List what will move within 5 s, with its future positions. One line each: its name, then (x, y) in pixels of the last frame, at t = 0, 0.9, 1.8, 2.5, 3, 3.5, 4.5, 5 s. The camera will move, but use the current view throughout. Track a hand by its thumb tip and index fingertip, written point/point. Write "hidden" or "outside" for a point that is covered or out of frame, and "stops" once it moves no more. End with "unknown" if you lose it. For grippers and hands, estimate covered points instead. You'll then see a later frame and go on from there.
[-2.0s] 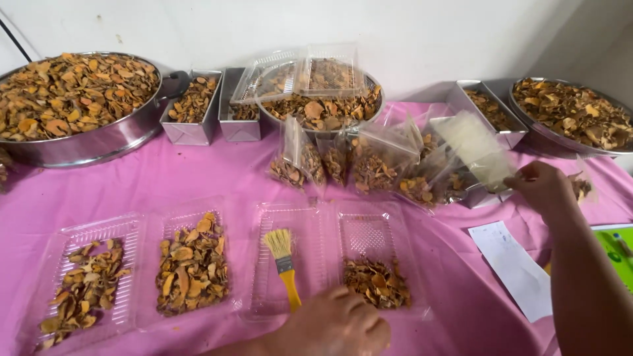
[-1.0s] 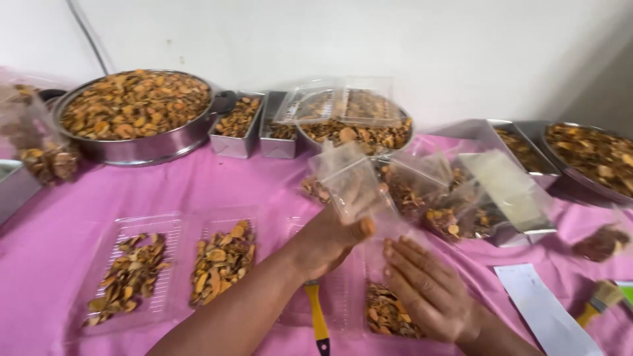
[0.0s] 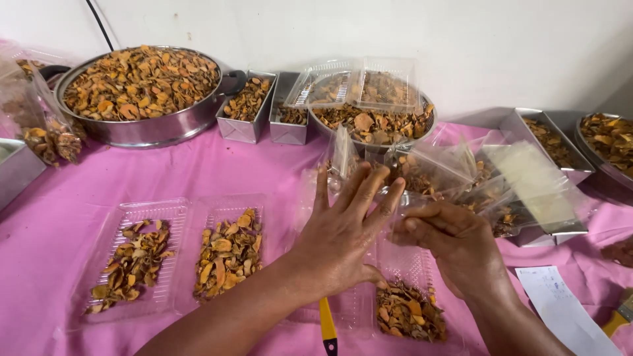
clear zip bag: (361, 203) (341, 206) (363, 214) (386, 226) (387, 237) (387, 227) (330, 236) (340, 232)
left hand: (385, 289)/(400, 183) (374, 272)/(394, 187) (387, 263)/(417, 210) (350, 261)/(391, 186) (354, 272)/(366, 197) (345, 280)/(360, 185) (361, 270)/(376, 198) (380, 279)/(382, 192)
right hand: (408, 226)/(404, 214) (402, 234)/(388, 213) (393, 251)/(381, 224) (415, 243)/(411, 233) (405, 234)/(394, 233) (424, 232)/(410, 199) (428, 324)/(384, 286) (407, 312)/(385, 273)

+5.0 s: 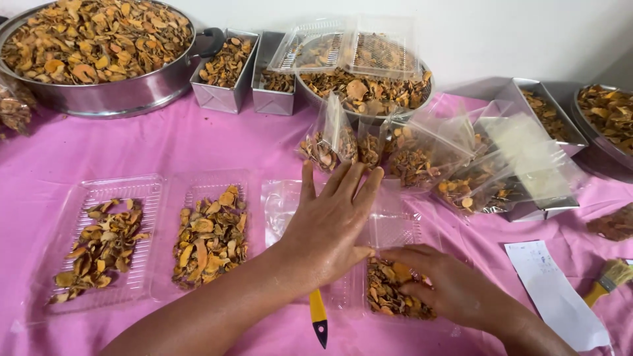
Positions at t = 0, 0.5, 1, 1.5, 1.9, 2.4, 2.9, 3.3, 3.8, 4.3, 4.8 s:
clear zip bag: (331, 211) (329, 212) (322, 216) (332, 221) (350, 216) (382, 187) (314, 199) (322, 211) (337, 216) (369, 222) (379, 186)
pinch of dried orange slices: hidden hidden (388, 277) (420, 227) (394, 218) (331, 210) (274, 203) (275, 210) (285, 214) (291, 216) (301, 220)
pinch of dried orange slices: hidden hidden hidden hidden hidden hidden hidden (380, 280) (414, 233) (405, 232) hidden
left hand: (372, 258)/(377, 168) (371, 259)/(382, 173) (360, 257)/(370, 176) (369, 263)/(375, 178) (397, 261)/(387, 172) (400, 249)/(389, 119) (344, 227)/(375, 174) (354, 263)/(377, 186) (366, 261)/(382, 184) (402, 268)/(397, 183) (396, 233)/(391, 129)
right hand: (399, 290)/(377, 252) (404, 270)/(389, 257) (391, 292)/(376, 280) (431, 227)/(429, 215) (409, 214)/(404, 195) (469, 187)/(467, 163) (383, 284)/(365, 273) (380, 282)/(367, 276) (414, 235)/(411, 219) (425, 212)/(405, 201) (517, 192)/(508, 181)

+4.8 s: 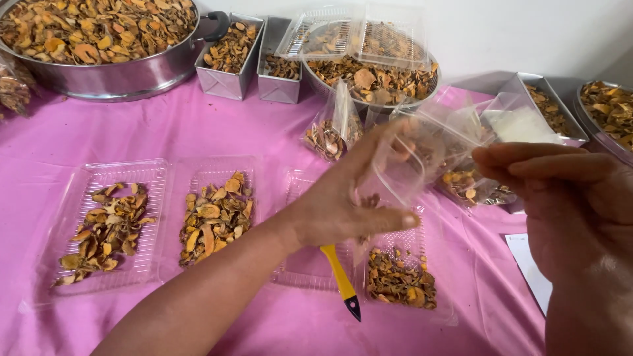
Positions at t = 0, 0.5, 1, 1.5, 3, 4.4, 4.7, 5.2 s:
clear zip bag: (394, 173) (322, 146) (352, 112) (371, 150) (328, 193) (332, 193) (332, 201) (336, 199)
yellow-handled brush with black tip: (331, 255) (341, 281) (326, 239) (294, 266) (271, 276) stops
pinch of dried orange slices: (313, 206) (340, 210) hidden hidden hidden hidden hidden hidden
pinch of dried orange slices: hidden hidden hidden hidden hidden hidden (384, 259) (417, 214)
left hand: (411, 219)/(405, 117) (283, 124)/(342, 64) (376, 164)/(331, 21) (386, 216)/(376, 73) (351, 239)/(373, 163) (360, 239)/(384, 168) (351, 235)/(381, 180) (360, 237)/(384, 175)
right hand: (531, 180)/(523, 169) (328, 322)/(330, 272) (354, 293)/(334, 274) (276, 313)/(283, 301) (408, 234)/(398, 218) (385, 279)/(359, 235) (380, 266)/(360, 242) (414, 234)/(410, 201)

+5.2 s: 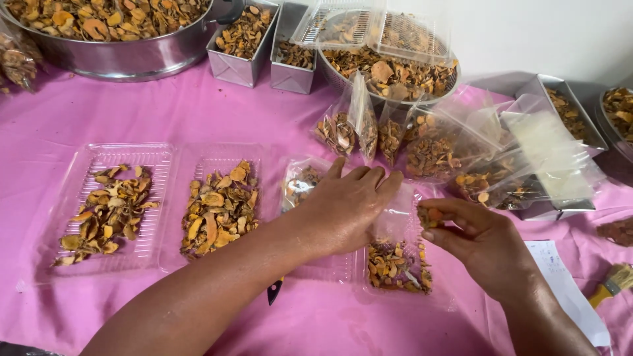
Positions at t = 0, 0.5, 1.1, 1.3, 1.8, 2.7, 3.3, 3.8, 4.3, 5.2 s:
clear zip bag: (346, 196) (372, 200) (394, 163) (349, 179) (347, 196) (388, 201) (393, 178) (343, 154) (340, 187) (352, 195)
pinch of dried orange slices: (430, 217) (425, 198) hidden hidden hidden hidden hidden hidden hidden hidden
left hand: (369, 236)/(398, 174) (399, 247)/(411, 168) (406, 217)/(414, 110) (366, 233)/(396, 155) (373, 252)/(400, 179) (398, 245)/(415, 172) (403, 196)/(427, 120) (372, 214)/(399, 127) (353, 230)/(388, 172) (384, 242)/(406, 163)
right hand: (425, 236)/(423, 202) (420, 210)/(418, 183) (383, 270)/(372, 210) (375, 268)/(365, 223) (381, 262)/(370, 243) (416, 200)/(403, 193) (508, 160)/(521, 146) (396, 271)/(385, 232) (377, 275)/(373, 232) (405, 207)/(401, 191)

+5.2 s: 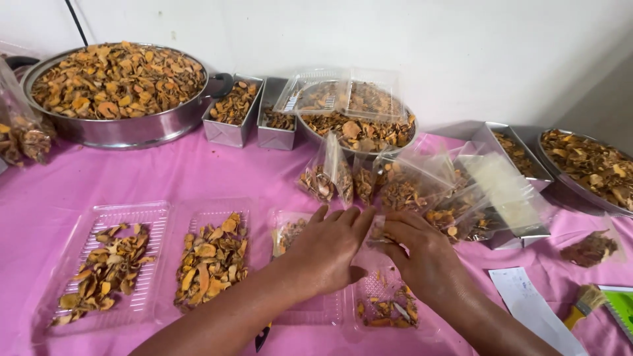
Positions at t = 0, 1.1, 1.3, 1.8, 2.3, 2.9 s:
clear zip bag: (331, 235) (354, 204) (359, 210) (329, 226) (334, 229) (374, 214)
left hand: (364, 277)/(374, 204) (365, 238)/(369, 152) (366, 254)/(369, 162) (349, 275)/(367, 191) (353, 281)/(372, 202) (385, 252)/(377, 171)
right hand: (377, 242)/(372, 228) (402, 306)/(383, 264) (395, 316)/(381, 278) (418, 311)/(384, 302) (408, 268)/(399, 256) (427, 198)/(412, 194)

